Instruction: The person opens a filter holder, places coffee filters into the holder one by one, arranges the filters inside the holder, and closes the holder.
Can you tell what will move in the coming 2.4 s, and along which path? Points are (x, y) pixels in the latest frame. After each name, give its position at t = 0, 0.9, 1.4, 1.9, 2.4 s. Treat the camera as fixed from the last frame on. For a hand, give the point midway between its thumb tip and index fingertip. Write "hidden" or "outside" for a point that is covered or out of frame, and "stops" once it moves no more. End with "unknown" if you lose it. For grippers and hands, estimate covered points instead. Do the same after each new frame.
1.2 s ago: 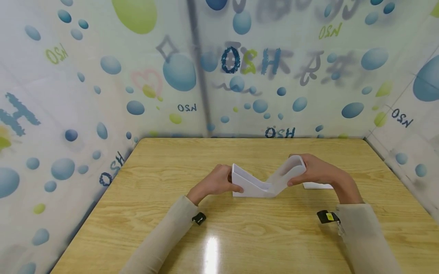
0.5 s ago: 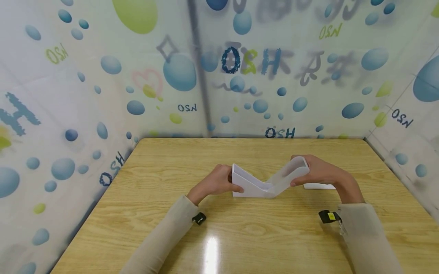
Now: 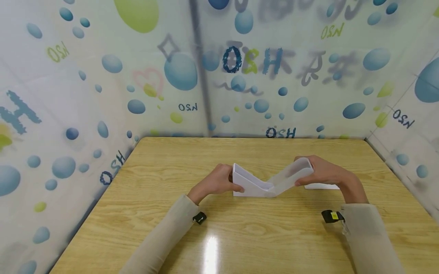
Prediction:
right hand: (289, 178) (293, 178) (295, 179) (307, 168) (323, 172)

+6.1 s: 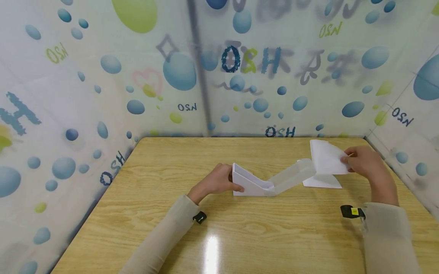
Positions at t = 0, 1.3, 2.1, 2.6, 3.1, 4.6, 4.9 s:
white fan-shaped paper coffee filter: (327, 158) (321, 141) (314, 139) (302, 140) (294, 144) (264, 157) (260, 158)
right hand: (342, 158) (336, 142) (328, 141) (317, 147) (309, 151) (278, 161) (274, 162)

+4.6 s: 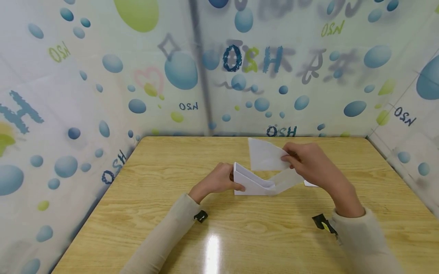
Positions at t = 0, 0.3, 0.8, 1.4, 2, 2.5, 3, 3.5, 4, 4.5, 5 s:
white fan-shaped paper coffee filter: (265, 156) (261, 158) (258, 159) (254, 166) (251, 173) (251, 172) (251, 174) (250, 175) stops
right hand: (279, 160) (275, 162) (271, 164) (266, 167) (262, 173) (262, 175) (260, 175) (260, 175) (259, 178) (258, 181) (257, 183)

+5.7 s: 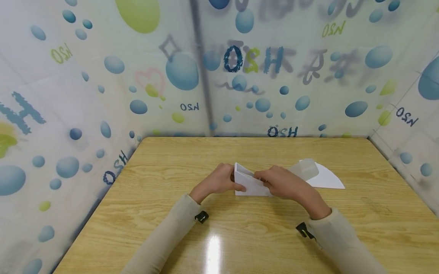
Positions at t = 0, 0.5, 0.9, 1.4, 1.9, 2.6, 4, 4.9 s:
white filter holder with translucent hinged lid: (263, 190) (262, 191) (262, 191) (260, 190) (266, 191) (270, 188) stops
right hand: (256, 185) (256, 185) (256, 186) (255, 186) (256, 182) (271, 165) (308, 142) (324, 153)

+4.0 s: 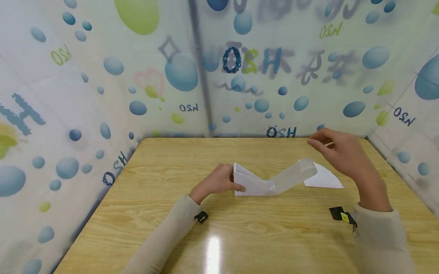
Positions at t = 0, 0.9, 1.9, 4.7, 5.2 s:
right hand: (306, 142) (322, 153) (325, 169) unknown

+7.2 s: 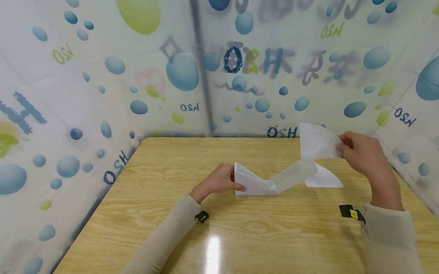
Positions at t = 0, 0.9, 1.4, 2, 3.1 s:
white fan-shaped paper coffee filter: (318, 143) (314, 138) (307, 139) (298, 141) (282, 146)
right hand: (334, 145) (330, 141) (324, 143) (315, 146) (297, 149)

